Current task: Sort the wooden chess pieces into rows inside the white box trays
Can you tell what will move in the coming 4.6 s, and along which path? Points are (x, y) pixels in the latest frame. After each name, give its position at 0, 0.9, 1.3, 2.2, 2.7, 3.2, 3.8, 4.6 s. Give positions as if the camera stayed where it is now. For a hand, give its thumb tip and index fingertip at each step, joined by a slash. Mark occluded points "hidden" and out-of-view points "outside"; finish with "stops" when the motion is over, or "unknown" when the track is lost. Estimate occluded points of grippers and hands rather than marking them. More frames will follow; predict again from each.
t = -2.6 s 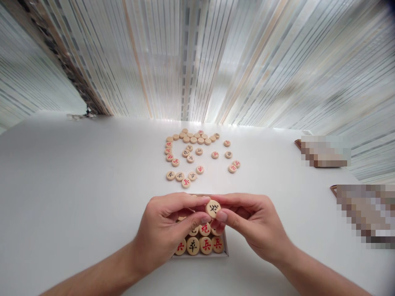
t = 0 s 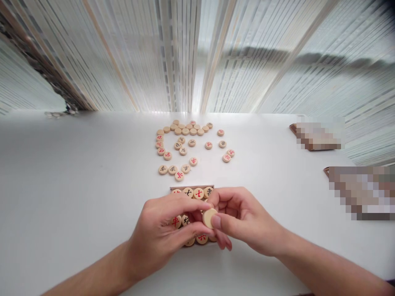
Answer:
round wooden chess piece with black character: (210, 218) (206, 207) (206, 206) (205, 204) (206, 200) (205, 202) (223, 221) (217, 236)
left hand: (216, 228)/(216, 213) (206, 216)/(215, 197) (202, 213)/(214, 193) (197, 208)/(208, 200) (200, 207)/(206, 195) (203, 207)/(203, 197) (179, 185)/(184, 189) (184, 188)/(188, 191)
right hand: (201, 237)/(211, 223) (204, 217)/(204, 209) (200, 237)/(206, 202) (201, 217)/(198, 200) (205, 211)/(204, 195) (204, 212)/(199, 201) (224, 233)/(220, 218) (223, 246)/(214, 235)

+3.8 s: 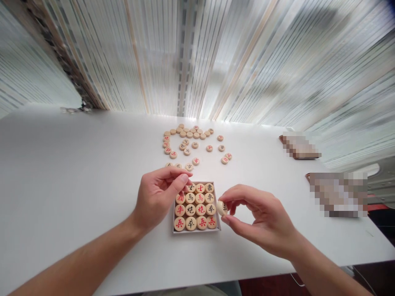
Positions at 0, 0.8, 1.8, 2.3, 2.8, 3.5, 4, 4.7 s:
round wooden chess piece with black character: (222, 208) (215, 224) stops
left hand: (188, 176)/(192, 180) (192, 179)/(194, 182) (191, 181)/(195, 183) (192, 181)/(196, 183) (168, 159)/(174, 162) (179, 170)/(182, 176) (181, 170)/(183, 178) (186, 187)/(196, 186)
right hand: (223, 217)/(220, 205) (220, 231)/(213, 222) (219, 227)/(213, 224) (219, 228)/(214, 225) (221, 158)/(220, 166) (217, 178)/(215, 185) (215, 181)/(213, 184) (214, 190)/(205, 188)

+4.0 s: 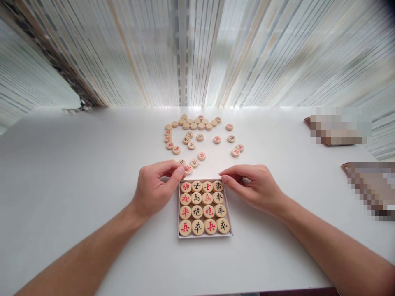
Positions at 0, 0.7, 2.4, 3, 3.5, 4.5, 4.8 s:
printed Chinese chess box lid: (373, 188) (373, 188) (347, 195) (239, 226) (213, 215) (204, 217) (204, 216)
left hand: (182, 168)/(186, 176) (189, 187)/(201, 185) (185, 197)/(188, 182) (208, 243)/(192, 175) (192, 234)/(184, 195) (186, 233)/(180, 200) (187, 232)/(183, 202)
right hand: (224, 178)/(221, 181) (222, 189)/(211, 186) (367, 208)/(349, 199) (272, 212)/(248, 197) (236, 203)/(228, 181) (225, 207)/(217, 191) (223, 209)/(221, 183)

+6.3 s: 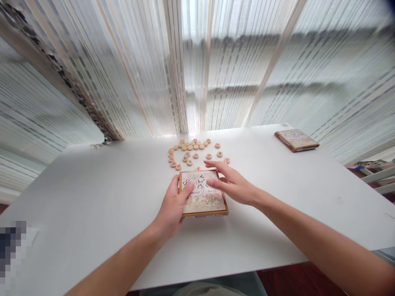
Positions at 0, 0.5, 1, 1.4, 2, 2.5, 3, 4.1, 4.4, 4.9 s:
printed Chinese chess box lid: (203, 192) (208, 205) (209, 209) (209, 209) (209, 209) (209, 210) (209, 211) (210, 211) (210, 206) (209, 201)
left hand: (198, 180)/(193, 173) (197, 180)/(194, 185) (198, 181)/(196, 191) (198, 181)/(198, 188) (197, 181)/(198, 191) (199, 182)/(198, 191) (199, 183)/(200, 189) (199, 182)/(199, 192) (198, 182)/(198, 185) (198, 184)/(195, 178)
right hand: (204, 184)/(202, 165) (203, 182)/(203, 186) (204, 184)/(200, 186) (204, 181)/(200, 184) (203, 183)/(201, 185) (204, 181)/(198, 186) (203, 183)/(198, 185) (204, 183)/(199, 188) (205, 179)/(204, 185) (205, 179)/(208, 180)

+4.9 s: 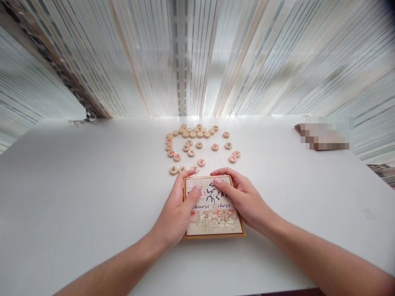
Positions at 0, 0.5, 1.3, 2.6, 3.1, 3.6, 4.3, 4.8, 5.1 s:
white box tray filled with chess pieces: (213, 208) (211, 204) (205, 197) stops
printed Chinese chess box lid: (213, 206) (211, 201) (205, 193) stops
left hand: (201, 182)/(196, 173) (203, 183)/(192, 170) (203, 181)/(185, 166) (207, 187)/(188, 169) (206, 187)/(187, 169) (210, 189)/(186, 168) (209, 187)/(184, 166) (212, 188)/(193, 175) (212, 190)/(193, 175)
right hand: (212, 178)/(212, 177) (213, 178)/(213, 171) (207, 195)/(217, 160) (202, 208)/(215, 163) (203, 216)/(214, 164) (203, 212)/(216, 163) (202, 209)/(217, 161) stops

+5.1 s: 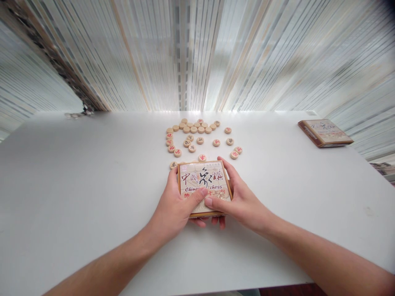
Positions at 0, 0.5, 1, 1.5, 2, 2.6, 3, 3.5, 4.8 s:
white box tray filled with chess pieces: (204, 193) (205, 193) (206, 192) (208, 196) (209, 198) (284, 200) (343, 195) (356, 178) (356, 170)
printed Chinese chess box lid: (204, 188) (205, 188) (206, 188) (208, 193) (209, 195) (285, 196) (345, 191) (358, 175) (358, 167)
left hand: (213, 186)/(194, 171) (215, 188)/(195, 174) (203, 176)/(196, 172) (198, 176)/(185, 161) (193, 172)/(189, 167) (268, 208)/(247, 175) (327, 221)/(332, 192) (343, 196)/(351, 187) (356, 185)/(356, 175)
right hand: (202, 205)/(220, 158) (202, 207)/(218, 158) (209, 185)/(219, 156) (216, 176)/(217, 160) (216, 178)/(217, 162) (304, 187)/(291, 171) (368, 182)/(351, 168) (372, 167)/(360, 158) (375, 161)/(364, 155)

